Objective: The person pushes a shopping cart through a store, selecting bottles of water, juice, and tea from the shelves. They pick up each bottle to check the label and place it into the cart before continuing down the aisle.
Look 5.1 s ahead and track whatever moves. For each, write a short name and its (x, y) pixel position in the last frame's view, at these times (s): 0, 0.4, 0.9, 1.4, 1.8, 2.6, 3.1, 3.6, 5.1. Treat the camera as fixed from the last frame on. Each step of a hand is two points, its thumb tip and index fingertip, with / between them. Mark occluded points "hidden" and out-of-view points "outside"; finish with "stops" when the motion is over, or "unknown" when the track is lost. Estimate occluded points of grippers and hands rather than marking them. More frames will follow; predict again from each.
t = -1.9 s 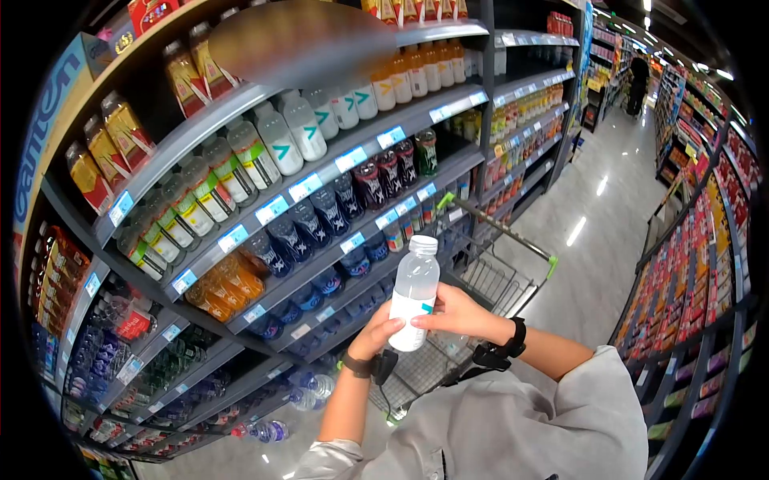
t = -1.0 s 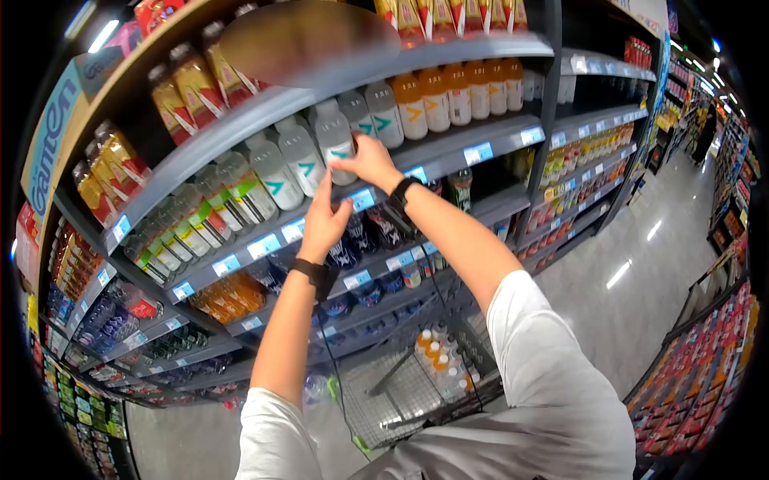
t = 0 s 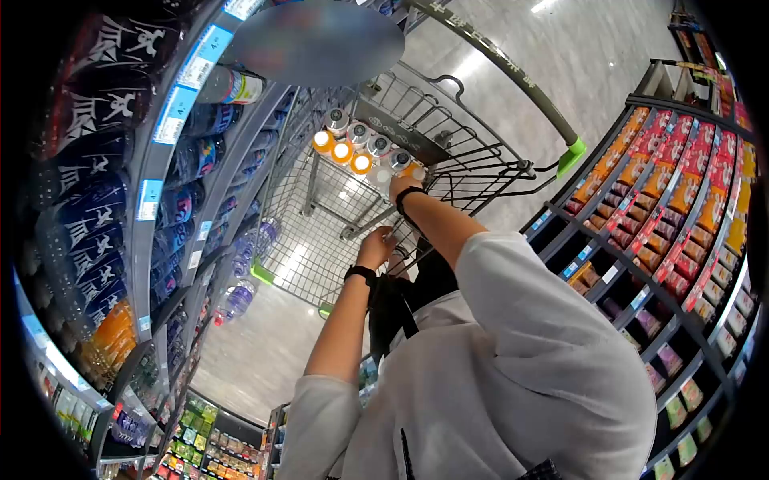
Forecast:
clear bottle with white and teal label: (381, 178) (386, 203) (273, 387) hidden hidden hidden hidden hidden hidden
clear bottle with white and teal label: hidden hidden hidden (382, 184) (382, 184) (382, 184) (377, 177) (361, 241) hidden
left hand: (393, 236)/(388, 225) (359, 247)/(355, 235) (295, 411)/(258, 373) unknown
right hand: (396, 185)/(401, 182) (379, 213)/(386, 200) (231, 449)/(173, 402) unknown

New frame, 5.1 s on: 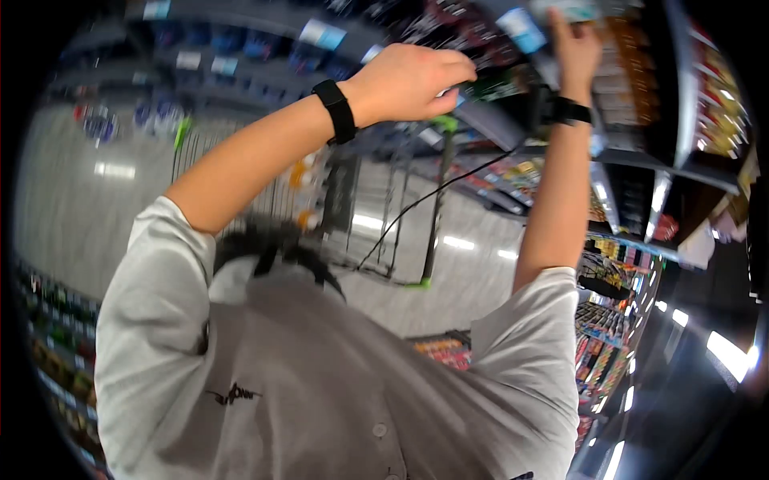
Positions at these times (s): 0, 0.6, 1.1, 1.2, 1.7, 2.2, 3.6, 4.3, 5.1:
orange drink bottle with white label: (305, 218) (305, 218) (297, 219) (292, 220) (327, 245) (469, 185) (599, 35) stops
orange drink bottle with white label: (297, 180) (297, 180) (297, 180) (297, 180) (297, 180) (297, 180) hidden (292, 179) (382, 186)
left hand: (448, 89)/(464, 73) (294, 226)/(294, 222) (297, 240)/(297, 229) (290, 238)/(290, 223) (298, 261)/(319, 226) (426, 220)/(442, 164) (328, 150)/(329, 140) (300, 197)/(293, 189) (369, 225)/(371, 184)
right hand: (549, 11)/(568, 21) (311, 223)/(318, 218) (300, 217)/(310, 217) (299, 216)/(306, 221) (361, 259)/(368, 222) (420, 204)/(453, 180) (482, 127)/(492, 110) (297, 185)/(306, 172) (403, 181)/(393, 149)

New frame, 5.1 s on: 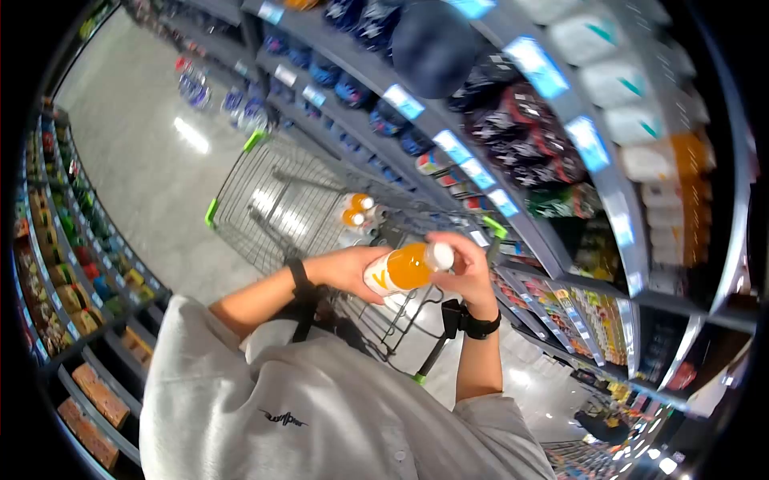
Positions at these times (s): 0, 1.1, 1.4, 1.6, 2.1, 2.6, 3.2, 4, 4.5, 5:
orange drink bottle with white label: (406, 268) (679, 191) (676, 185) (669, 188) stops
orange drink bottle with white label: (352, 217) (352, 217) (352, 217) (352, 217) (352, 217) (332, 227) (518, 290) (677, 229) (670, 211) hidden
left hand: (381, 300)/(400, 262) (632, 244)/(665, 204) (576, 267)/(597, 255) (375, 250)/(383, 240) (326, 234)/(328, 229) (321, 240)/(326, 211) (501, 349)/(523, 290) (642, 264)/(675, 231) (510, 270)/(528, 251) (335, 235)/(335, 226)
right hand: (429, 270)/(430, 235) (661, 194)/(670, 199) (654, 193)/(675, 206) (533, 249)/(545, 239) (351, 225)/(359, 222) (336, 224)/(344, 217) (559, 329)/(580, 283) (666, 240)/(684, 246) (660, 224)/(666, 235) (355, 234)/(357, 229)

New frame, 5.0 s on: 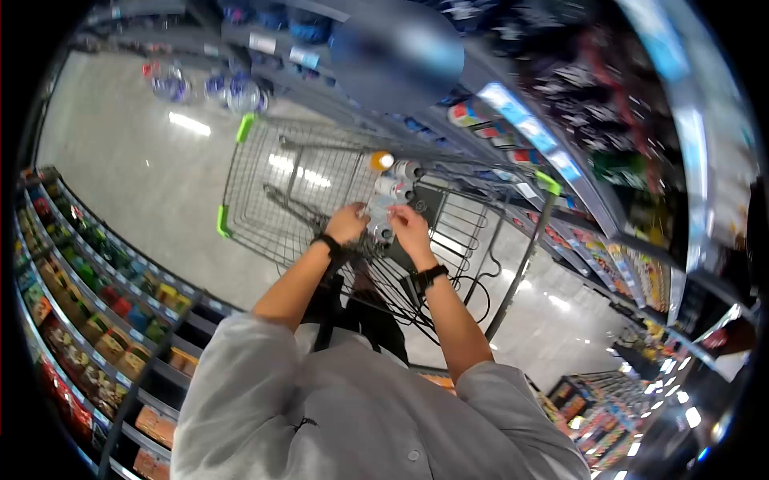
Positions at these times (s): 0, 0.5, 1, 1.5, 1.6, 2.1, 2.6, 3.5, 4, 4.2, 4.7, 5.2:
orange drink bottle with white label: (380, 161) (379, 163) (349, 260) (588, 332) (623, 353) (731, 286) (741, 240) (733, 239) stops
wire shopping cart with green corners: (367, 210) (367, 210) (367, 210) (367, 210) (367, 210) (367, 210) (367, 210) (371, 202) (375, 233) (383, 246) (405, 268) (441, 276)
left hand: (368, 214)/(364, 201) (362, 193)/(363, 187) (328, 220)/(347, 219) (561, 362)/(598, 306) (601, 368)/(646, 328) (699, 268)/(726, 266) (688, 259)/(711, 260) (303, 299)/(304, 284) (279, 305)/(271, 282) (292, 311)/(286, 282) (328, 312)/(325, 300) (392, 361)/(384, 348)
right hand: (391, 212)/(392, 205) (375, 162)/(388, 155) (375, 269)/(369, 240) (563, 355)/(585, 318) (591, 355)/(620, 326) (728, 276)/(732, 287) (730, 237)/(735, 253) (482, 321)/(484, 321) (453, 367)/(454, 369) (453, 378)/(457, 380) (460, 411)/(465, 410) (493, 392)/(503, 389)

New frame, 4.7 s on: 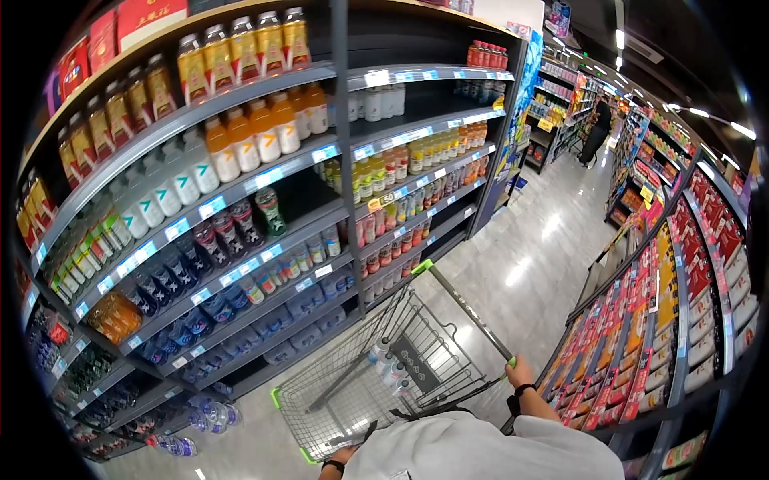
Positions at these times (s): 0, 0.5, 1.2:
wire shopping cart with green corners: (379, 378) (398, 353) (409, 327)
left hand: (357, 443)/(353, 442) (418, 414)/(411, 417) (418, 367)/(411, 370)
right hand: (506, 363)/(513, 357) (515, 322)/(520, 310) (512, 276)/(515, 266)

